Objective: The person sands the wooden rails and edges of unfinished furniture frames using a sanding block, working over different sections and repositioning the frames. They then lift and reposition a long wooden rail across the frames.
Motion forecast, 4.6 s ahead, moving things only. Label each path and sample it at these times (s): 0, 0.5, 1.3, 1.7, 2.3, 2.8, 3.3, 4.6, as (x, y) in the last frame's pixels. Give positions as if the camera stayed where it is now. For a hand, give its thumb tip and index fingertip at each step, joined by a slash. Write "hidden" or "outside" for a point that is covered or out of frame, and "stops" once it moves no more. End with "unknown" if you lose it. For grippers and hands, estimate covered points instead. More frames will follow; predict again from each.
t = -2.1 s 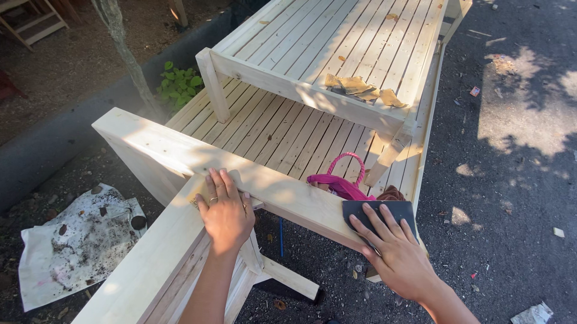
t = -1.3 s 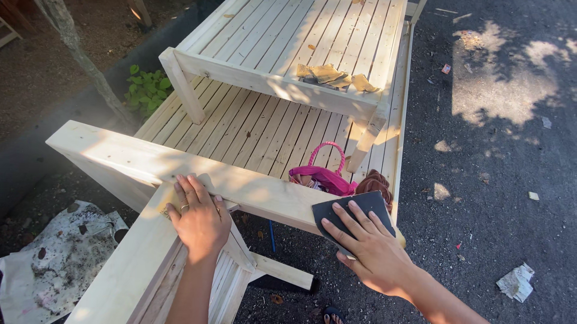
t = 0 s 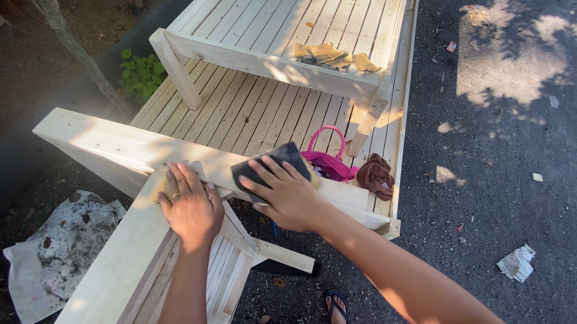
large black sandpaper sheet: (272, 171) (243, 164) (277, 166) (308, 168) (349, 185) (230, 145) (226, 155) (215, 164)
small tan-backed sandpaper piece: (176, 184) (175, 187) (169, 184) (190, 189) (248, 202) (289, 211) (248, 220) hidden
left hand: (210, 186)/(180, 163) (208, 186)/(178, 165) (207, 184)/(176, 164) (209, 193)/(172, 183) (296, 194)/(260, 199) (287, 196)/(247, 204) (248, 203)/(217, 209) (192, 165)/(166, 167)
right hand: (253, 206)/(240, 179) (219, 192)/(213, 161) (274, 176)/(268, 155) (315, 170)/(293, 170) (347, 176)/(329, 186) (236, 147)/(219, 165) (234, 160)/(208, 159) (220, 164)/(196, 174)

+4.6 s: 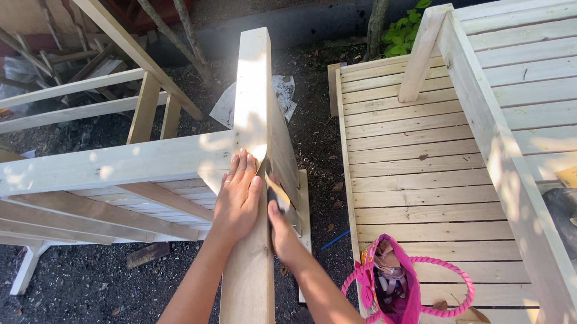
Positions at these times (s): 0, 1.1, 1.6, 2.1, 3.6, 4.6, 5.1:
large black sandpaper sheet: (279, 193) (277, 144) (274, 150) (273, 85) (292, 269) (268, 244) (268, 238)
small tan-backed sandpaper piece: hidden (252, 166) (251, 165) hidden (184, 271) (238, 200) (242, 233)
left hand: (256, 178)/(250, 155) (253, 178)/(250, 157) (252, 178)/(249, 157) (248, 173)/(248, 154) (187, 285)/(187, 248) (243, 214)/(245, 186) (245, 255)/(245, 222)
right hand: (273, 201)/(266, 181) (273, 153)/(264, 163) (273, 154)/(265, 152) (266, 86)/(251, 97) (287, 282)/(283, 254) (259, 259)/(270, 223) (260, 259)/(273, 223)

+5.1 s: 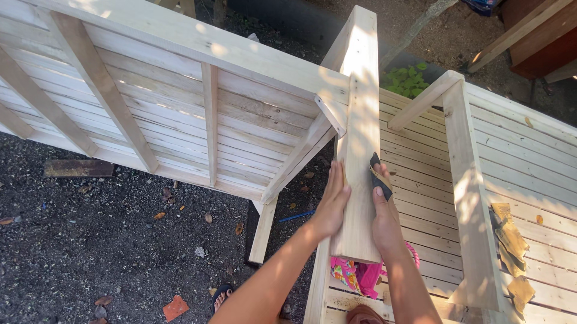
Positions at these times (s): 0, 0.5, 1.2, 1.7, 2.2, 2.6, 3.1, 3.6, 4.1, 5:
large black sandpaper sheet: (380, 177) (369, 153) (390, 155) (417, 232) (396, 180) (425, 173) (376, 106) (210, 59) (311, 168) outside
small tan-backed sandpaper piece: (341, 169) (338, 269) (356, 212) (351, 90) (354, 156) (332, 126) (310, 98) outside outside outside
left hand: (346, 186)/(337, 163) (317, 254)/(329, 240) (389, 253)/(378, 210) (377, 116)/(364, 87) (376, 194)/(371, 160) (365, 95)/(356, 72) (312, 125)/(321, 103) outside outside (517, 319)/(500, 314)
right hand: (379, 188)/(379, 169) (330, 170)/(326, 152) (396, 145)/(377, 141) (440, 230)/(425, 235) (417, 176)/(399, 172) (444, 168)/(426, 175) (351, 97)/(358, 85) (180, 69)/(177, 53) (127, 68)/(139, 45) outside

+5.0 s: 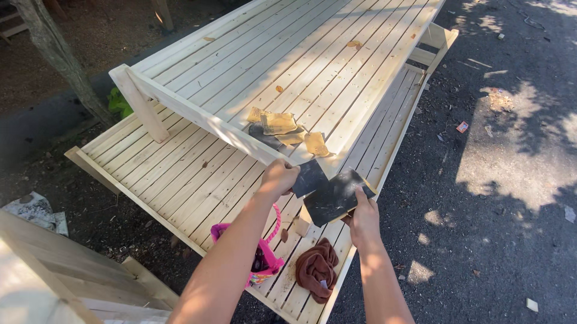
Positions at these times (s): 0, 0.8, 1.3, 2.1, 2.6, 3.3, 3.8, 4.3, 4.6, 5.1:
large black sandpaper sheet: (337, 197) (303, 153) hidden hidden hidden hidden hidden hidden hidden hidden
wooden bed frame with headboard: (54, 283) (54, 283) (54, 283) (54, 283) outside hidden outside outside hidden hidden
left hand: (298, 167)/(294, 174) (275, 179)/(272, 180) outside unknown
right hand: (360, 188)/(354, 191) (294, 161)/(297, 151) outside unknown

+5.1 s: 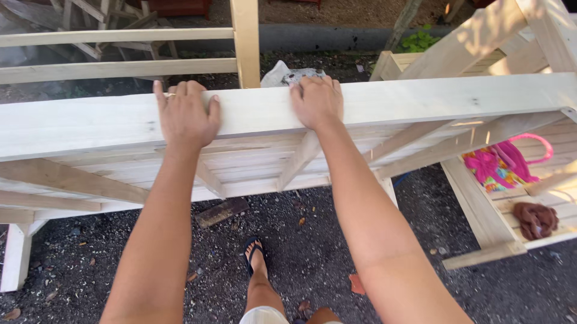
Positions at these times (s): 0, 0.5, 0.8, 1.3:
wooden bed frame with headboard: (261, 144) (267, 182) (268, 205) (245, 246)
left hand: (213, 97)/(200, 92) (212, 206)/(192, 194) (222, 273)/(204, 244) outside
right hand: (294, 85)/(301, 88) (314, 182)/(322, 181) (327, 232)/(335, 231) outside

